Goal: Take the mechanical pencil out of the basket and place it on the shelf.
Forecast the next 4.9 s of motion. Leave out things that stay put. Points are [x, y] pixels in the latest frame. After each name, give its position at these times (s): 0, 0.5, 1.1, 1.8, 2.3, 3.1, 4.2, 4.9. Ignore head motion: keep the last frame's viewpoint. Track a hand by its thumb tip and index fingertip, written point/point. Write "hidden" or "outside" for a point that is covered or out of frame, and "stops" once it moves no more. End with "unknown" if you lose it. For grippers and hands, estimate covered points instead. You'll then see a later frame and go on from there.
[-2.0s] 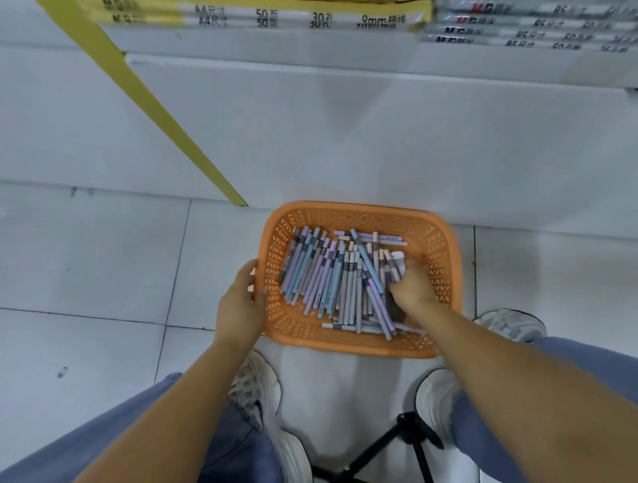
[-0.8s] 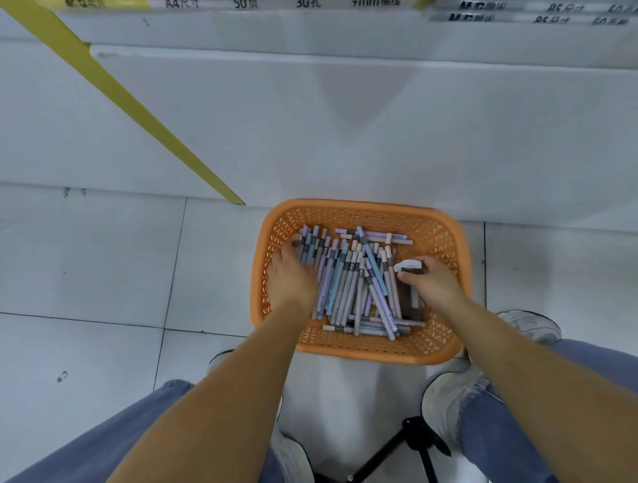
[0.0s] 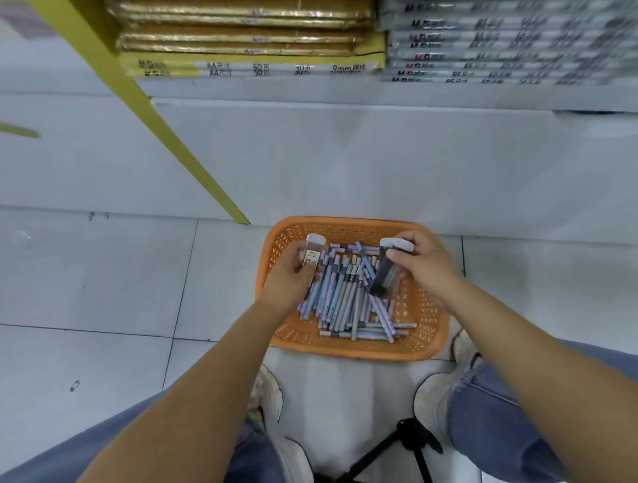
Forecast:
pencil lead refill case: [388, 268] [425, 198] hidden hidden hidden hidden hidden hidden
pencil lead refill case: [311, 259] [363, 198] hidden hidden hidden hidden hidden hidden
left hand: [313, 262]/[318, 247] [415, 204]/[412, 183] unknown
right hand: [387, 250]/[392, 239] [432, 141]/[427, 108] unknown

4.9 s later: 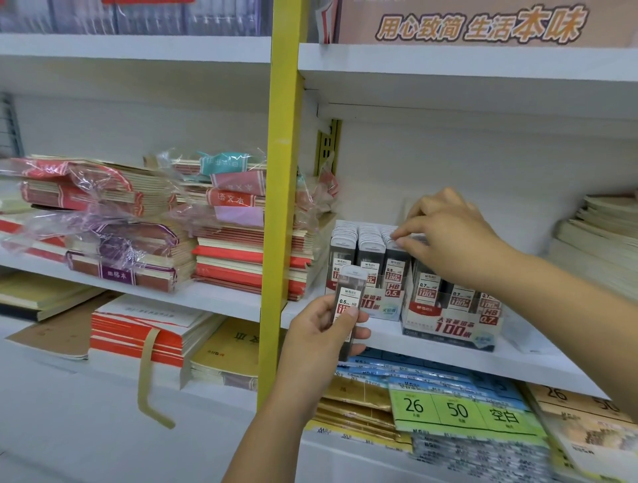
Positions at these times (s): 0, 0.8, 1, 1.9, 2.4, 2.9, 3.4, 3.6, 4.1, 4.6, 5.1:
pencil lead refill case: [347, 307] [405, 245] [397, 262] [396, 272] stops
blue mechanical pencil: hidden hidden hidden hidden outside outside outside outside outside [480, 435] [529, 443]
purple mechanical pencil: hidden hidden hidden hidden hidden hidden hidden hidden outside [451, 472] [510, 379]
pale pink mechanical pencil: hidden hidden hidden hidden hidden hidden hidden hidden hidden [429, 433] [482, 352]
light grey mechanical pencil: hidden hidden hidden hidden hidden hidden hidden hidden hidden outside [492, 389]
purple mechanical pencil: hidden hidden hidden hidden hidden hidden outside outside outside [422, 448] [470, 363]
left hand: [350, 305]/[358, 296] [364, 306]/[329, 260] [361, 306]/[328, 259] [351, 448]/[352, 399] outside outside outside outside outside [470, 471]/outside [529, 400]/[513, 397]
right hand: [393, 232]/[386, 229] [417, 224]/[403, 208] [400, 235]/[405, 233] [451, 366]/[441, 364] outside outside outside outside outside [535, 482]/outside [535, 419]/[548, 356]

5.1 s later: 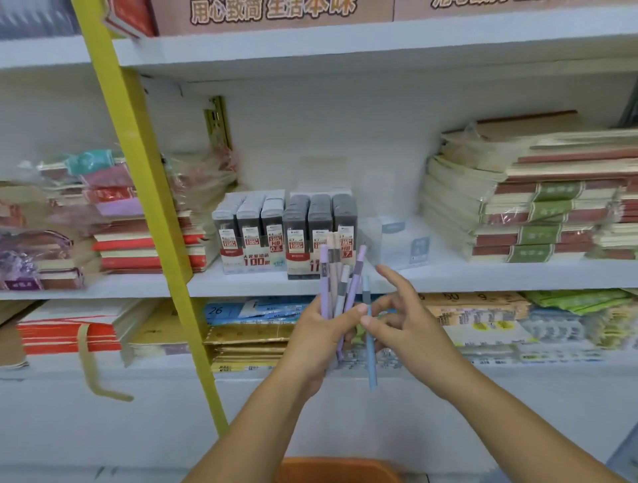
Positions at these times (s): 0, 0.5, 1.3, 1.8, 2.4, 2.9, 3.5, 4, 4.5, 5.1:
blue mechanical pencil: [370, 334] [392, 154] [365, 193] stops
purple mechanical pencil: [352, 294] [329, 197] [321, 184] [327, 191] [360, 195] [372, 179] [369, 194] [370, 186] [371, 175] [371, 175]
pale pink mechanical pencil: hidden hidden hidden hidden hidden [320, 174] [316, 178] [343, 177] [396, 136] [376, 188]
pale pink mechanical pencil: [333, 279] [316, 182] [306, 166] [314, 171] [347, 183] [309, 175] [306, 178] [333, 176] [320, 182] [318, 180]
light grey mechanical pencil: [340, 304] [315, 218] [305, 203] [311, 210] [339, 217] [303, 208] [299, 208] [323, 206] [313, 206] [308, 203]
purple mechanical pencil: [325, 289] [307, 189] [295, 176] [302, 182] [329, 195] [294, 185] [291, 187] [316, 185] [306, 185] [302, 184]
left hand: [363, 305]/[355, 305] [335, 199]/[333, 210] [324, 188]/[323, 200] [334, 193]/[330, 205] [362, 208]/[364, 216] [318, 194]/[323, 211] [317, 197]/[319, 213] [344, 194]/[345, 204] [333, 188]/[337, 194] [326, 190]/[331, 188]
right hand: [360, 316]/[368, 271] [391, 150]/[398, 113] [360, 199]/[362, 184] [394, 239]/[388, 211] [360, 178]/[358, 152] [372, 169]/[374, 151] [370, 181]/[372, 172] [354, 162]/[344, 145] [406, 128]/[422, 95] [375, 181]/[378, 168]

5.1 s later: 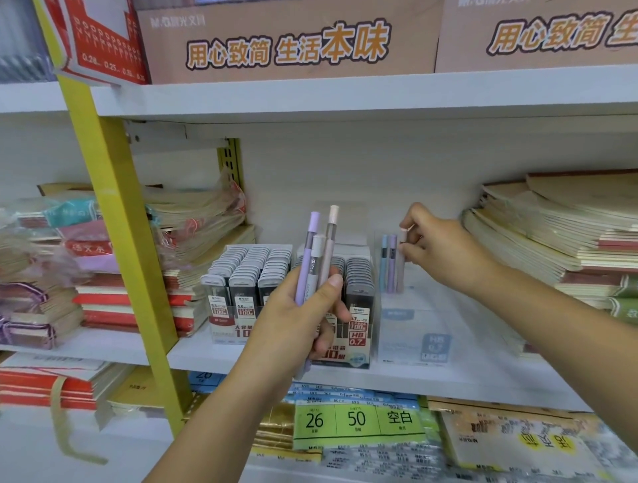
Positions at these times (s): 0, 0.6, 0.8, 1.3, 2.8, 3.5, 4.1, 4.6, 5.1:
pale pink mechanical pencil: [401, 261] [404, 276] [404, 276] [404, 276] [404, 276] hidden hidden hidden hidden
purple mechanical pencil: hidden [353, 298] [360, 310] [403, 259] hidden [394, 268] stops
pale pink mechanical pencil: [326, 259] [353, 268] [362, 269] [332, 266] [409, 228] [403, 267] [403, 270] stops
blue mechanical pencil: hidden hidden hidden hidden hidden hidden [364, 312] [396, 260] [382, 268]
pale pink mechanical pencil: hidden [341, 272] [351, 274] [324, 273] [334, 282] [325, 280] [361, 284] [330, 287] [316, 307]
light grey mechanical pencil: [311, 289] [326, 298] [336, 299] [309, 296] [321, 302] [313, 299] [344, 299] [323, 286] [326, 278]
purple mechanical pencil: [305, 264] [327, 271] [337, 272] [309, 269] [323, 279] [314, 274] [346, 272] [315, 276] [308, 273]
left hand: [335, 275]/[342, 268] [364, 283]/[374, 282] [372, 287]/[379, 282] [336, 283]/[350, 279] [352, 290]/[364, 292] [339, 291]/[347, 296] [378, 286]/[387, 289] [329, 301]/[343, 297] [323, 287]/[339, 280]
right hand: [400, 245]/[405, 231] [375, 234]/[368, 216] [375, 249]/[377, 225] [404, 224]/[407, 223] [430, 195]/[440, 175] [398, 243]/[406, 233] [375, 252]/[369, 253] [393, 241]/[395, 236] [374, 246]/[382, 235]

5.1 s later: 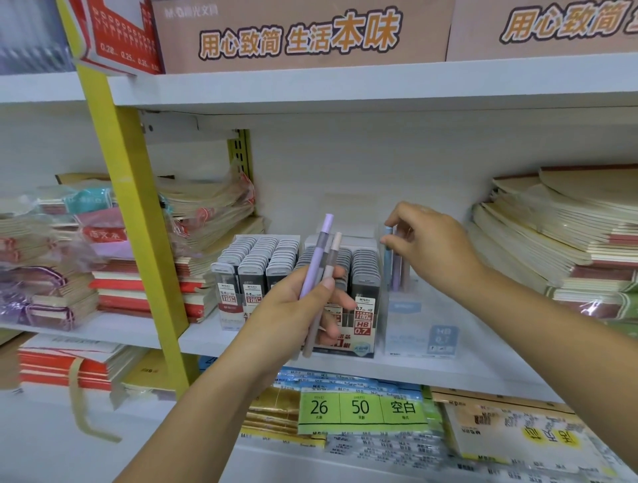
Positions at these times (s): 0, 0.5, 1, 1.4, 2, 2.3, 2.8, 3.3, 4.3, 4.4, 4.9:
pale pink mechanical pencil: [322, 294] [327, 289] [423, 215] [422, 253] [409, 264] stops
light grey mechanical pencil: [334, 267] [338, 258] [341, 249] [338, 249] [334, 250] [349, 255] [451, 214] [422, 251] [419, 263] stops
purple mechanical pencil: [315, 262] [317, 261] [330, 245] [323, 244] [324, 248] [337, 251] [341, 253] [335, 251] [448, 204] [440, 217] [405, 261]
left hand: [329, 276]/[345, 270] [333, 274]/[348, 267] [347, 257]/[368, 252] [333, 259]/[351, 263] [333, 261]/[356, 256] [347, 263]/[372, 261] [350, 261]/[372, 263] [334, 261]/[349, 275] [391, 276]/[380, 242] [388, 297]/[377, 254] [380, 320]/[381, 291]
right hand: [381, 237]/[389, 227] [396, 225]/[388, 212] [448, 184]/[448, 171] [418, 237]/[422, 224] [401, 245]/[409, 235] [403, 231]/[397, 222] [470, 179]/[480, 166] [422, 235]/[425, 225] [479, 169]/[481, 161] [456, 187]/[459, 179] [403, 245]/[404, 238]

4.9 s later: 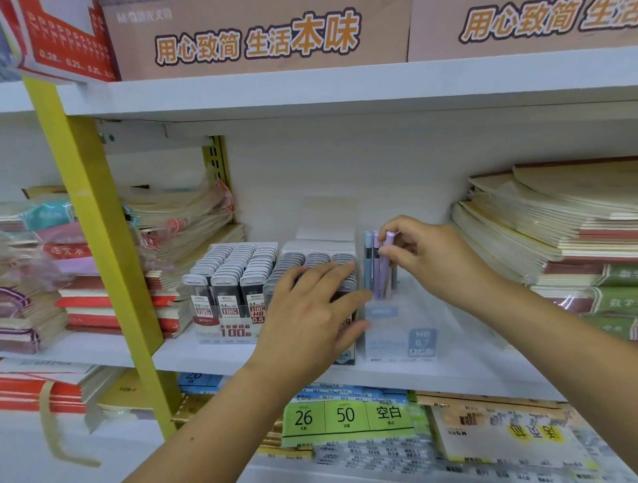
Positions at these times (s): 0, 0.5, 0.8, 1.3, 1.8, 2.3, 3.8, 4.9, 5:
bunch of pastel mechanical pencils: hidden hidden hidden outside outside outside [335, 275] [324, 268] [329, 268]
pale pink mechanical pencil: hidden hidden hidden hidden outside outside [437, 244] [391, 269] [390, 269]
left hand: [359, 326]/[360, 296] [359, 326]/[358, 298] [337, 348]/[338, 329] outside outside outside [350, 299]/[357, 293] [343, 280]/[347, 272] [349, 282]/[353, 273]
right hand: [380, 249]/[380, 242] [374, 249]/[374, 239] [420, 289]/[415, 274] outside outside outside [451, 213]/[450, 204] [392, 238]/[392, 232] [388, 217]/[381, 214]

